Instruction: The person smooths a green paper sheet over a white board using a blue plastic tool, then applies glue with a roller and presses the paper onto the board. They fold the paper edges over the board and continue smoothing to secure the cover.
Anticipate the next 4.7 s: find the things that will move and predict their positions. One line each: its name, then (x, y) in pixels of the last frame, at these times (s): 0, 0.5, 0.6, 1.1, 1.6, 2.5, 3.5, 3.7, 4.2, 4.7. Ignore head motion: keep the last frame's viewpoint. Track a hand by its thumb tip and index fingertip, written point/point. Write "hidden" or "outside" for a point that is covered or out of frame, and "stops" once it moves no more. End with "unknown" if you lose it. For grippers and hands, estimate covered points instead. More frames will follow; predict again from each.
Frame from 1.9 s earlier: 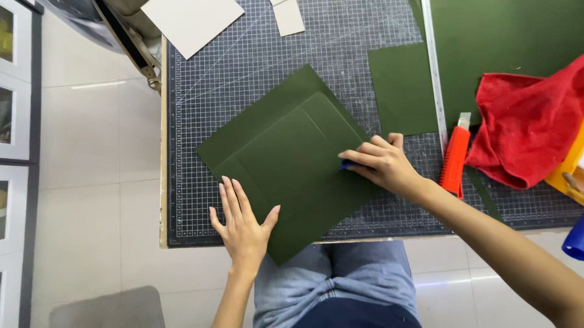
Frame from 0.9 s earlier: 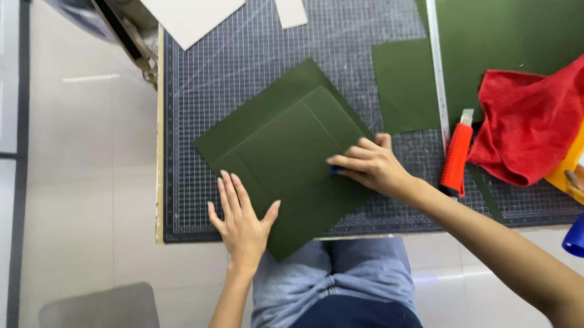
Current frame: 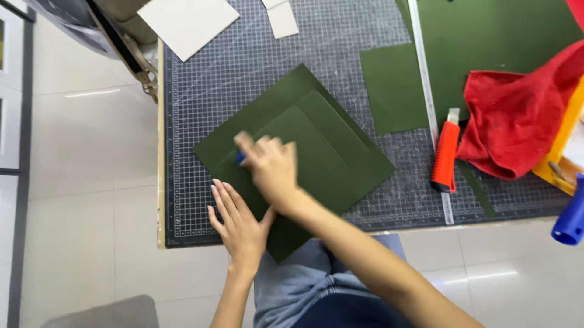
blue plastic squeegee: (241, 158) (263, 193) (304, 165) (344, 149) (324, 128) (367, 158) (321, 125) (306, 108) (353, 158) (329, 140)
left hand: (275, 203)/(225, 184) (245, 202)/(226, 184) (249, 201)/(227, 183) (266, 198)/(239, 176) (267, 198)/(240, 177) (321, 154)/(301, 129) (320, 147)/(300, 122) (318, 149)/(299, 122) (317, 147)/(297, 121) (316, 144)/(296, 120)
right hand: (261, 150)/(261, 131) (271, 189)/(269, 161) (306, 174)/(310, 148) (338, 151)/(351, 126) (319, 128)/(331, 104) (364, 162)/(374, 137) (320, 126)/(326, 103) (305, 112)/(309, 88) (358, 158)/(349, 140) (334, 142)/(326, 130)

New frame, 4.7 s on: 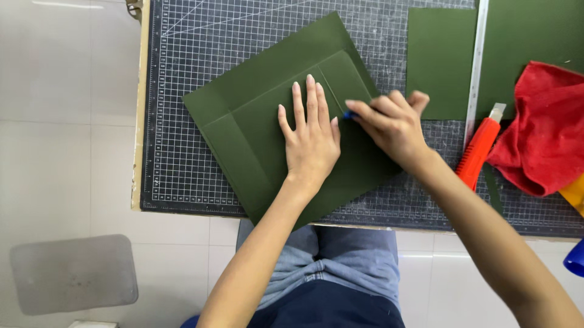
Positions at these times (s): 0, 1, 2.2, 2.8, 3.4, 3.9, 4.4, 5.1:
green paper sheet with attached white board: (304, 124) (305, 127) (307, 123) (307, 120) (332, 143) (309, 128) (320, 126) (340, 122)
blue plastic squeegee: (349, 115) (328, 81) (295, 171) (210, 135) (513, 107) (479, 105) stops
left hand: (334, 120)/(315, 86) (333, 120)/(313, 86) (323, 225)/(346, 205) (319, 226)/(342, 209) (234, 221)/(258, 193) (244, 163)/(232, 145) unknown
right hand: (357, 120)/(351, 105) (337, 87)/(331, 67) (286, 162)/(268, 147) (220, 143)/(194, 131) (497, 123)/(550, 95) outside outside outside

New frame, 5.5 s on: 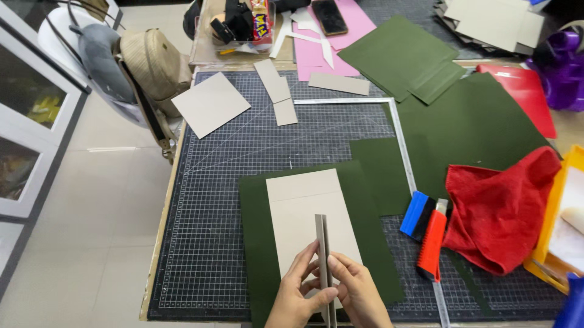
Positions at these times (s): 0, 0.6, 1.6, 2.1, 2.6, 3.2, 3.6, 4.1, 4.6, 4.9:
gray cardboard strip: (328, 269) (342, 248) (335, 246) stops
gray cardboard strip: (322, 269) (303, 248) (304, 243) (304, 242) (303, 246) (303, 245) (304, 249) (308, 249) (311, 253) (311, 253)
gray cardboard strip: hidden hidden hidden (487, 219) (475, 219) (353, 249) (367, 154) (353, 98) stops
red cloth: (497, 210) (497, 210) (497, 210) outside (483, 150) stops
glue roller with blue handle: (575, 301) (575, 301) (575, 301) (575, 301) (575, 301) (575, 301) (575, 301) (575, 301) outside outside
left hand: (332, 290)/(315, 245) (325, 292)/(306, 251) (329, 293)/(322, 257) (330, 292)/(323, 257) (331, 293)/(323, 257) (331, 297)/(324, 260) (332, 300)/(323, 262) (339, 289)/(329, 253) (581, 310)/(579, 302) (577, 307)/(572, 303)
right hand: (331, 262)/(316, 256) (336, 248)/(354, 226) (458, 223)/(488, 212) outside (460, 219)/(492, 210) (355, 238)/(362, 241) (367, 148)/(370, 137) (509, 269)/(566, 257) outside outside

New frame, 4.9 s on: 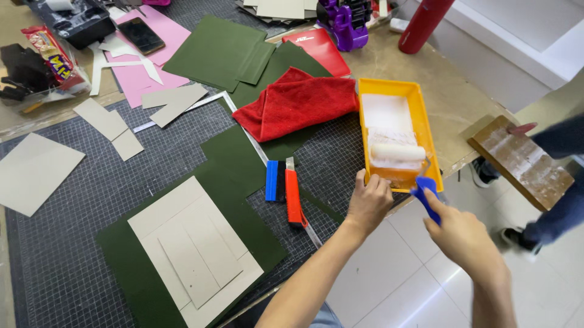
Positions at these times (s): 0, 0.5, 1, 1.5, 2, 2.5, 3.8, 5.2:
gray cardboard strip: (188, 266) (188, 266) (188, 266) (188, 266) (188, 266) (191, 264) (188, 276) (212, 273)
glue roller with blue handle: (423, 185) (421, 167) (434, 141) (326, 224) (256, 257) (193, 266) (224, 281) (232, 290)
left hand: (383, 189)/(382, 188) (382, 195)/(381, 190) (381, 208)/(387, 192) outside/(173, 304) (246, 311)/(205, 287) (275, 293)/(235, 269) (233, 298)/(217, 288) (188, 242)/(195, 244)
right hand: (422, 211)/(422, 181) (424, 194)/(423, 176) (446, 154)/(441, 151) (333, 268)/(327, 247) (280, 291)/(279, 243) (229, 291)/(215, 259) (264, 309)/(243, 276) outside/(253, 291)

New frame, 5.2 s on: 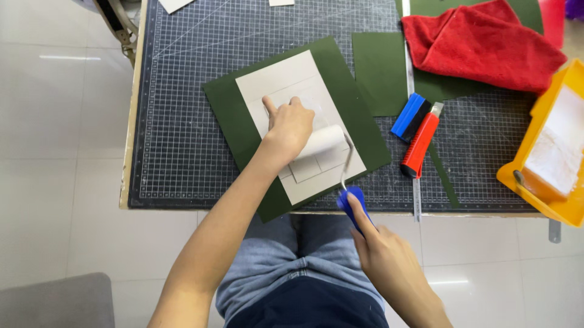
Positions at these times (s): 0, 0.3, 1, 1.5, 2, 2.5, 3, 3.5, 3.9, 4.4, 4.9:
gray cardboard strip: (321, 123) (321, 123) (321, 123) (321, 123) (321, 123) (321, 123) (321, 123) (314, 134) (313, 128) (336, 151) (337, 159)
gray cardboard strip: (300, 164) (302, 166) (287, 144) (288, 142) (288, 139) (291, 146) (289, 143) stops
glue roller with blue handle: (349, 191) (349, 190) (334, 150) (327, 138) (326, 140) (372, 217) (575, 202) (548, 208) stops
left hand: (299, 124)/(303, 129) (299, 125)/(302, 131) (312, 189)/(314, 164) (310, 191)/(313, 164) (313, 191)/(315, 165) (305, 135)/(309, 119) (279, 153)/(290, 128) (287, 166)/(295, 151) (284, 170)/(293, 149) (320, 199)/(339, 175) (305, 211)/(293, 169)
right hand: (360, 247)/(359, 203) (359, 244)/(360, 201) (338, 186)/(331, 147) (332, 180)/(325, 142) (334, 186)/(329, 148) (389, 265)/(385, 221) (556, 215)/outside (331, 127)/(333, 117) (328, 120)/(325, 122) (359, 143)/(351, 152) (419, 146)/(419, 129)

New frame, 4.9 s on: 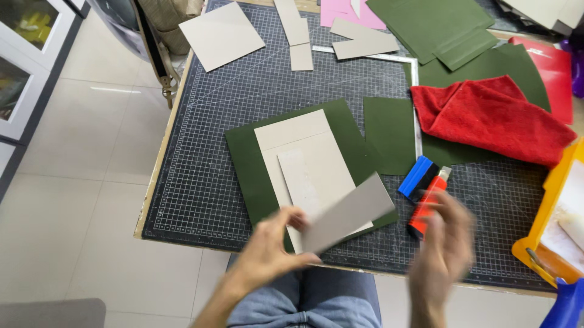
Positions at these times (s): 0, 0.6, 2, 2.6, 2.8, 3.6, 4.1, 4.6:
gray cardboard strip: (347, 214) (338, 201) (355, 158) stops
gray cardboard strip: (301, 188) (301, 188) (301, 188) (301, 188) (301, 188) (301, 188) (301, 188) (280, 232)
left hand: (313, 261)/(306, 218) (299, 184)/(327, 170) (331, 170)/(331, 137) (331, 171)/(330, 137) (331, 171)/(330, 137) (343, 161)/(340, 141) (322, 154)/(325, 127) (260, 215)/(289, 237)
right hand: (424, 211)/(424, 195) (367, 247)/(375, 218) (357, 192)/(372, 173) (363, 193)/(371, 176) (362, 194)/(370, 177) (360, 193)/(359, 181) (313, 200)/(330, 177) (302, 244)/(302, 194)

